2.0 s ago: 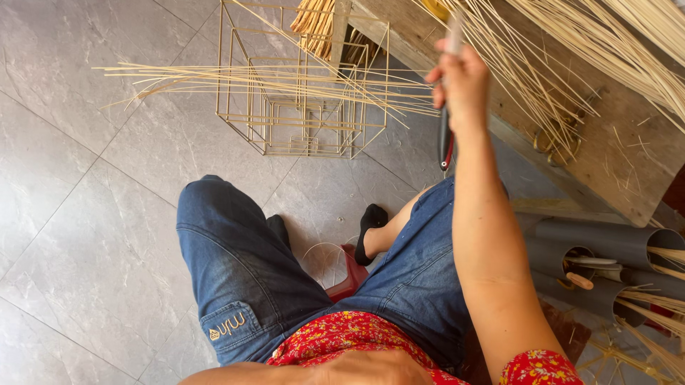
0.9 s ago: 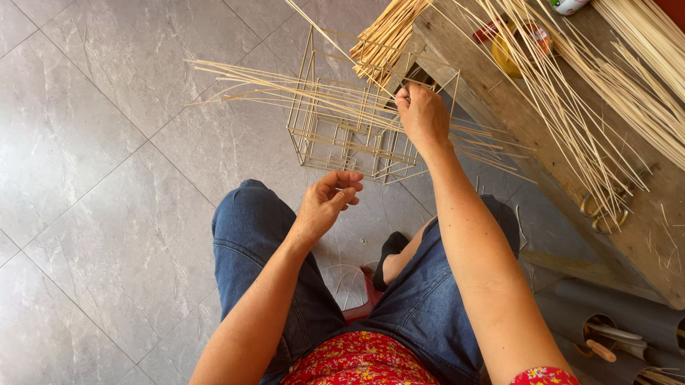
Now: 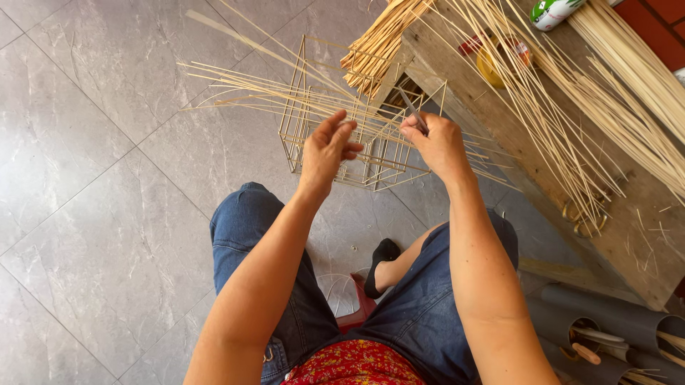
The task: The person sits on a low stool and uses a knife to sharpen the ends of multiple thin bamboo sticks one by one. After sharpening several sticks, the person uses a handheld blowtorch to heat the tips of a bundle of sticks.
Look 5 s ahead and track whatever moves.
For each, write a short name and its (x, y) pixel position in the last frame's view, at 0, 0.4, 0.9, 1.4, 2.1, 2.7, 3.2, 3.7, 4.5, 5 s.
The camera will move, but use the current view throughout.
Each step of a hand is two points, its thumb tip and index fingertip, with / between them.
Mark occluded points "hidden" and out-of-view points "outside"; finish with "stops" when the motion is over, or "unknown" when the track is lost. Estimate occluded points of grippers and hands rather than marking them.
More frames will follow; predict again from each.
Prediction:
knife with black handle: (422, 124) (426, 133) (430, 129) (434, 125) (429, 230) (422, 278) (437, 267) (441, 275) (446, 280) (445, 268)
thin bamboo stick: (305, 71) (293, 79) (262, 92) (207, 115) (314, 169) (416, 220) (361, 257) (360, 260) (332, 243) (318, 258)
thin bamboo stick: (310, 66) (301, 70) (356, 97) stops
left hand: (347, 125)/(345, 111) (330, 97)/(340, 98) (285, 93)/(293, 92) (211, 119)/(210, 98) (298, 194)/(309, 179) (371, 255)/(377, 251) (353, 263)/(361, 264) (356, 269)/(359, 258) (333, 250)/(334, 238) (332, 257)/(334, 247)
right hand: (402, 128)/(404, 126) (402, 133)/(404, 131) (411, 136)/(415, 137) (424, 127)/(427, 121) (423, 196)/(408, 159) (412, 248)/(397, 213) (436, 240)/(424, 203) (442, 249)/(432, 211) (439, 265)/(473, 208) (431, 243)/(451, 199)

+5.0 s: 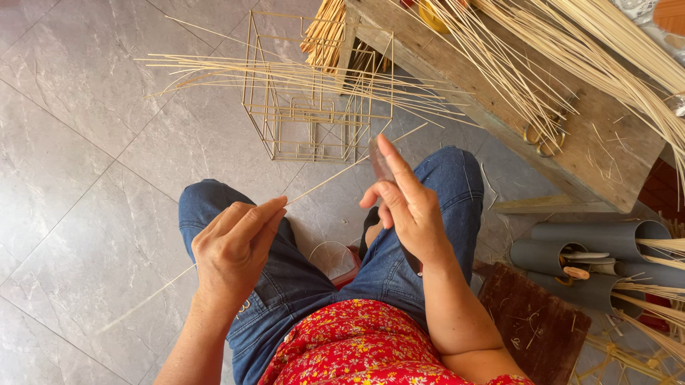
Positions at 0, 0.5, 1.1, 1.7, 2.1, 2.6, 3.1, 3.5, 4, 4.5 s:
knife with black handle: (394, 203) (400, 192) (428, 201) (450, 188) (357, 237) (460, 182) (366, 238) (460, 187) (366, 226) (402, 214)
thin bamboo stick: (268, 212) (288, 214) (290, 215) (284, 230) (306, 219) (325, 194) (381, 161) (354, 164) (317, 167) (365, 170)
left hand: (282, 210)/(280, 199) (285, 221)/(286, 210) (292, 218)/(295, 212) (287, 230)/(290, 227) (308, 221)/(315, 209) (262, 229)/(267, 226) (311, 221)/(317, 220) (276, 203)/(289, 202) (317, 171)/(321, 161) (315, 200)/(316, 178)
right hand: (378, 184)/(385, 137) (391, 178)/(396, 139) (418, 187)/(422, 144) (449, 154)/(445, 130) (342, 219)/(331, 189) (470, 144)/(465, 121) (351, 216)/(340, 187) (460, 149)/(455, 123) (350, 205)/(339, 167) (392, 184)/(380, 152)

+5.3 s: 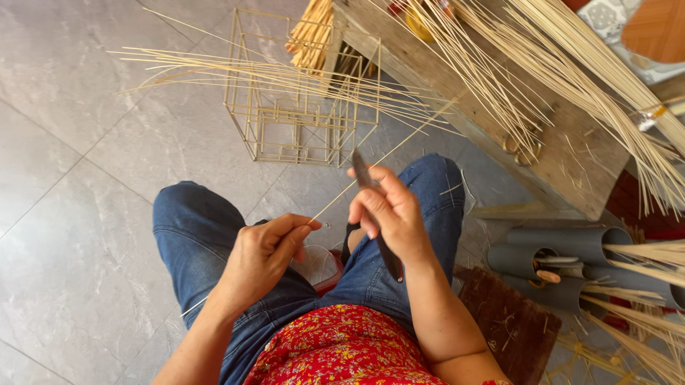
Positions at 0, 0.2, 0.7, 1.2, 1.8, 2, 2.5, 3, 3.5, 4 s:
knife with black handle: (377, 216) (413, 186) (359, 229) (384, 209) (337, 248) (351, 233) (356, 225) (470, 108) (456, 81) (411, 78)
thin bamboo stick: (326, 207) (319, 213) (302, 221) (344, 188) (345, 173) (349, 177) (326, 194) hidden hidden hidden
left hand: (305, 229)/(316, 225) (284, 242)/(295, 238) (289, 236)/(301, 230) (283, 243)/(292, 231) (291, 243)/(305, 244) (288, 244)/(301, 246) (268, 229)/(273, 218) (254, 215)/(260, 206) (274, 207)/(279, 199) (282, 209)/(287, 203)
right hand: (366, 190)/(355, 173) (409, 158)/(399, 143) (351, 215)/(340, 179) (371, 183)/(360, 169) (321, 241)/(305, 214) (334, 218)/(320, 200) (342, 202)/(325, 185) (503, 69)/(504, 54) (488, 43)/(482, 35) (403, 46)/(396, 38)

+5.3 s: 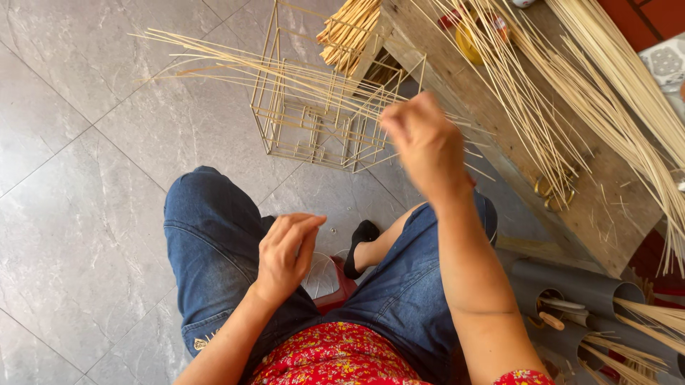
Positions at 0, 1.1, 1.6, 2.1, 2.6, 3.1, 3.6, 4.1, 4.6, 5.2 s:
knife with black handle: hidden (378, 276) (451, 237) (404, 279) (466, 254) (485, 260) (395, 281) (499, 251) (390, 291) (483, 264)
thin bamboo stick: hidden (366, 220) (316, 259) (339, 245) (329, 250) (297, 224) (382, 233) (332, 254) (387, 233) (350, 222)
left hand: (313, 224)/(319, 212) (306, 271)/(311, 266) (264, 292)/(272, 288) (280, 277)/(286, 272) (251, 284)/(259, 279) (242, 266)/(251, 263) (297, 273)/(305, 273) (261, 284)/(269, 283) (305, 273)/(309, 271) (290, 263)/(298, 260)
right hand: (382, 121)/(387, 121) (362, 246)/(349, 223) (458, 200)/(447, 182) (400, 243)/(390, 207) (473, 218)/(452, 205) (492, 228)/(478, 195) (379, 252)/(363, 233) (515, 210)/(502, 196) (376, 261)/(360, 239) (488, 232)/(489, 194)

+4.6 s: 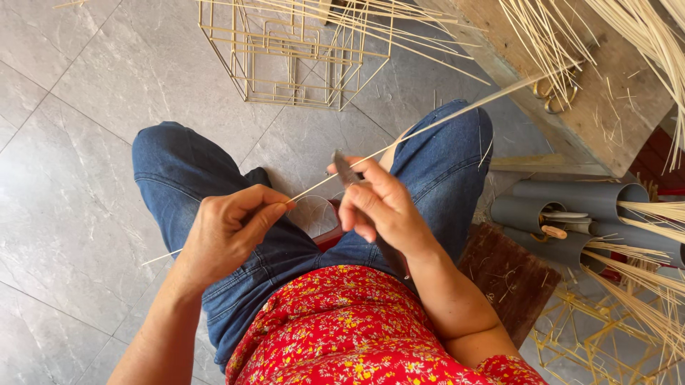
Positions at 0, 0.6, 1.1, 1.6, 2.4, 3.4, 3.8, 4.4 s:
knife with black handle: (370, 215) (465, 174) (373, 209) (436, 169) (357, 209) (389, 183) (371, 198) (357, 211)
thin bamboo stick: (364, 159) (322, 153) (420, 117) (389, 137) (411, 115) (425, 104) (408, 112) (405, 125)
left hand: (279, 206)/(285, 206) (261, 198)/(270, 196) (291, 194)/(294, 192) (271, 205)/(276, 206) (296, 189)/(296, 189) (295, 186)/(296, 183) (296, 192)/(293, 190) (292, 199)/(295, 209)
right hand: (352, 185)/(334, 166) (467, 137)/(466, 97) (353, 182)/(337, 155) (434, 126)/(422, 109) (340, 183)/(323, 161) (371, 155)/(356, 135) (358, 169)/(342, 153) (341, 187)/(323, 169)

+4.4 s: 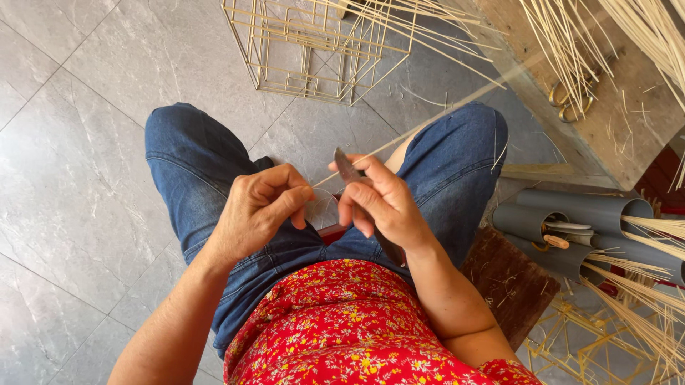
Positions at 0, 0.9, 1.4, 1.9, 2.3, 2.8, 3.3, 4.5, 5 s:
knife with black handle: (369, 207) (381, 192) (371, 202) (423, 175) (370, 204) (411, 185) (621, 138) (624, 126) (624, 126)
thin bamboo stick: (423, 125) (389, 118) (413, 102) (372, 109) (377, 102) (381, 91) (286, 45) (370, 19) (320, 21)
loose bunch of thin bamboo sticks: (355, 7) (355, 7) (355, 7) (355, 7) (355, 7) (355, 7) (355, 7) (355, 7) outside
left hand: (304, 192)/(306, 202) (329, 188)/(344, 186) (321, 183)/(324, 176) (306, 180)/(309, 179) (312, 176)/(313, 174) (300, 172)/(303, 170) (252, 151)/(257, 144) (286, 156)/(293, 150) (269, 158)/(276, 153)
right hand: (355, 183)/(338, 164) (372, 164)/(354, 147) (351, 178)/(334, 154) (414, 141)/(416, 98) (353, 176)/(354, 126) (398, 151)/(397, 120) (616, 111)/(617, 98) (377, 52)/(393, 3) (361, 4)/outside

